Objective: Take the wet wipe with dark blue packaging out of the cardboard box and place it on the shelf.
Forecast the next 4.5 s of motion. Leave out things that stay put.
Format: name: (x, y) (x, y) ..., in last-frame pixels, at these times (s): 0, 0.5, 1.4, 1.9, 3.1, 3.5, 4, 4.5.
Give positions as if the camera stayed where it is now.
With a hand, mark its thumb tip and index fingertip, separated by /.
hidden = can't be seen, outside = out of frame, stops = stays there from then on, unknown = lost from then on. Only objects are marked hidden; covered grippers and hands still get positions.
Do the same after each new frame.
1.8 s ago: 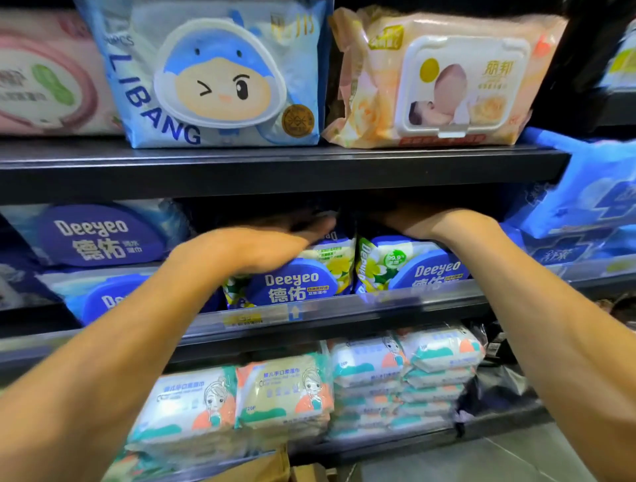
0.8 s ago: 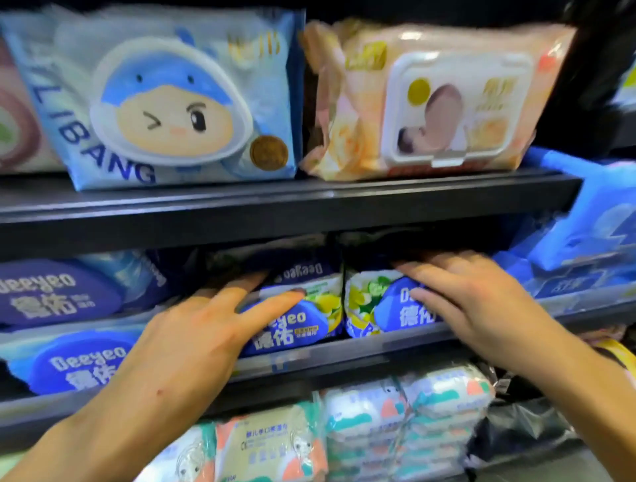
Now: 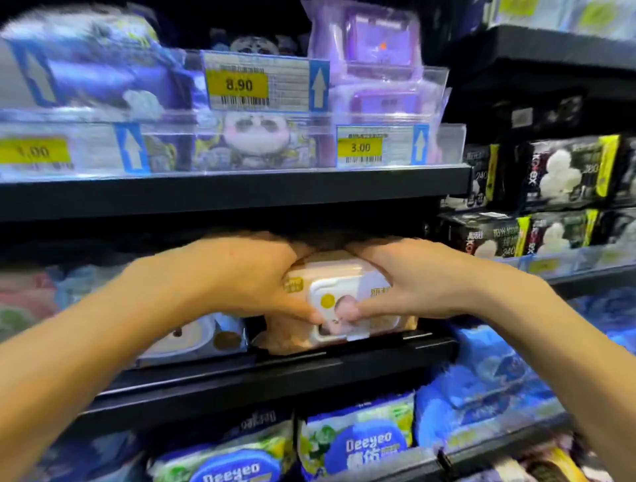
peach baby wipes pack: (338, 303) (353, 297) (353, 297) (353, 297) hidden hidden hidden hidden
blue Libang cartoon wipes pack: (164, 316) (158, 318) (129, 318) (99, 322) outside stops
left hand: (329, 322)/(317, 264) (131, 340)/(130, 250) (116, 338)/(136, 249) (119, 348)/(123, 239) outside outside outside outside
right hand: (338, 317)/(350, 270) (201, 370)/(213, 272) (123, 329)/(216, 301) (123, 333)/(193, 286) outside outside outside outside

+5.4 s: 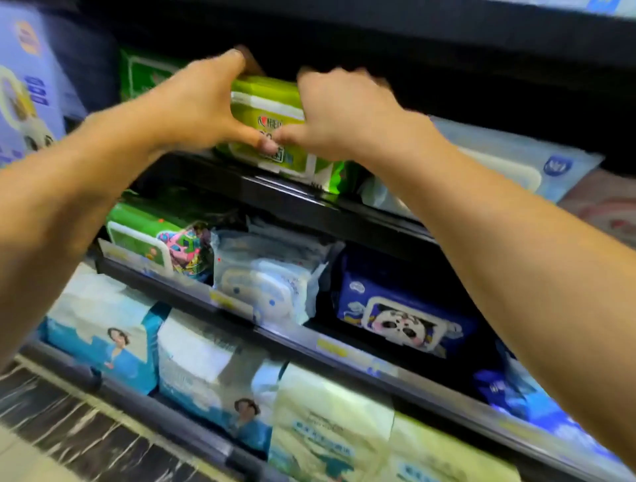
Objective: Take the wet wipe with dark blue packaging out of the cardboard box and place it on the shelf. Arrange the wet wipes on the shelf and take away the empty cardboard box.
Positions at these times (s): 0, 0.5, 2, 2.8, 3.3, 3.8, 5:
lime green wipes pack: (283, 134) (278, 133) hidden hidden hidden (278, 175) (278, 175)
left hand: (277, 154)/(263, 83) (280, 154)/(257, 79) outside outside outside unknown
right hand: (271, 132)/(304, 96) (356, 157)/(341, 98) outside outside outside unknown

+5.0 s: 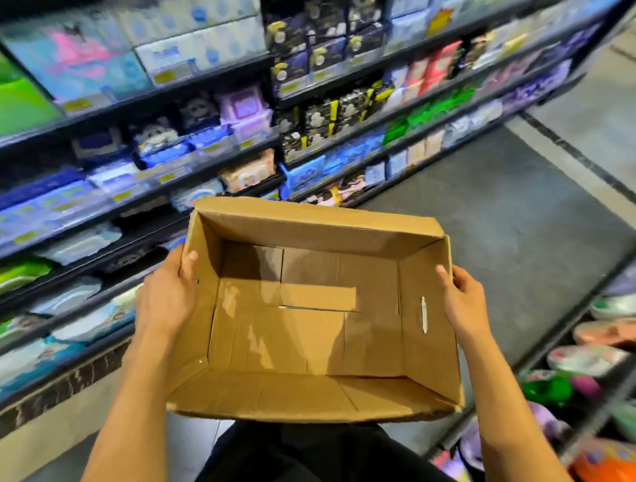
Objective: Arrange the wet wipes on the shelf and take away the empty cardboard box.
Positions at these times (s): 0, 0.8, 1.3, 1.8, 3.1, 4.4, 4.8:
empty cardboard box: (316, 310) (405, 244) (472, 212) (530, 150) outside outside outside
left hand: (190, 252)/(190, 253) (366, 141)/(360, 145) (448, 111)/(437, 108) (509, 62)/(499, 61) outside outside outside
right hand: (439, 265)/(431, 277) (543, 293)/(532, 304) (595, 268)/(596, 275) outside outside outside outside

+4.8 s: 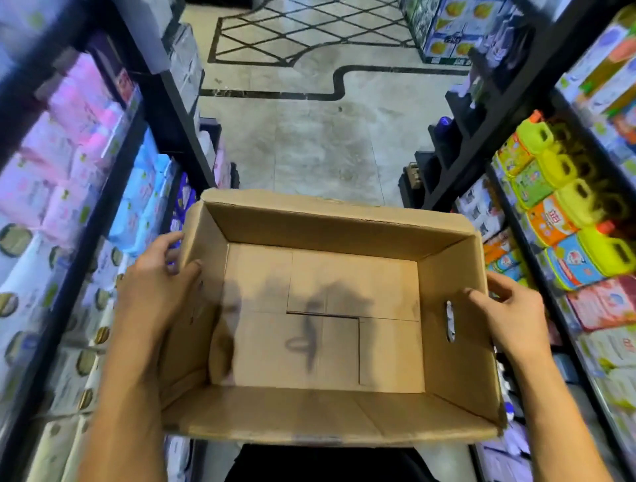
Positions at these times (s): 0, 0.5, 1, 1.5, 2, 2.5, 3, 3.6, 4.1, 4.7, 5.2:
empty cardboard box: (333, 318) (330, 156) (323, 69) (333, 26) outside outside outside outside outside outside outside
left hand: (199, 266)/(182, 235) (235, 103)/(217, 98) (252, 25)/(238, 27) outside outside outside outside outside outside outside outside
right hand: (466, 292)/(473, 273) (422, 143)/(429, 135) (403, 64)/(409, 56) (400, 28)/(404, 24) outside outside outside outside outside outside outside

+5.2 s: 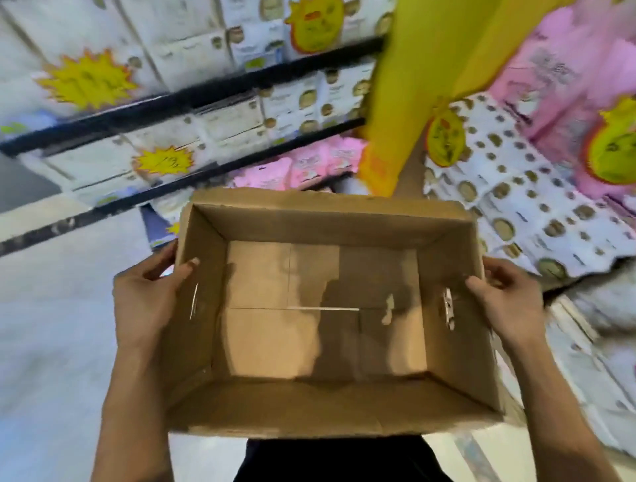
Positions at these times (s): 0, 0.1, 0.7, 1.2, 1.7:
empty cardboard box: (331, 314) (328, 300) (280, 275) (282, 294) (280, 292)
left hand: (196, 260)/(185, 240) (185, 266)/(171, 247) (205, 294)/(199, 276) (238, 306)/(228, 303) (243, 306)/(230, 305)
right hand: (463, 276)/(469, 262) (448, 243)/(450, 229) (339, 235)/(340, 225) (324, 267)/(321, 261) (316, 269)/(314, 263)

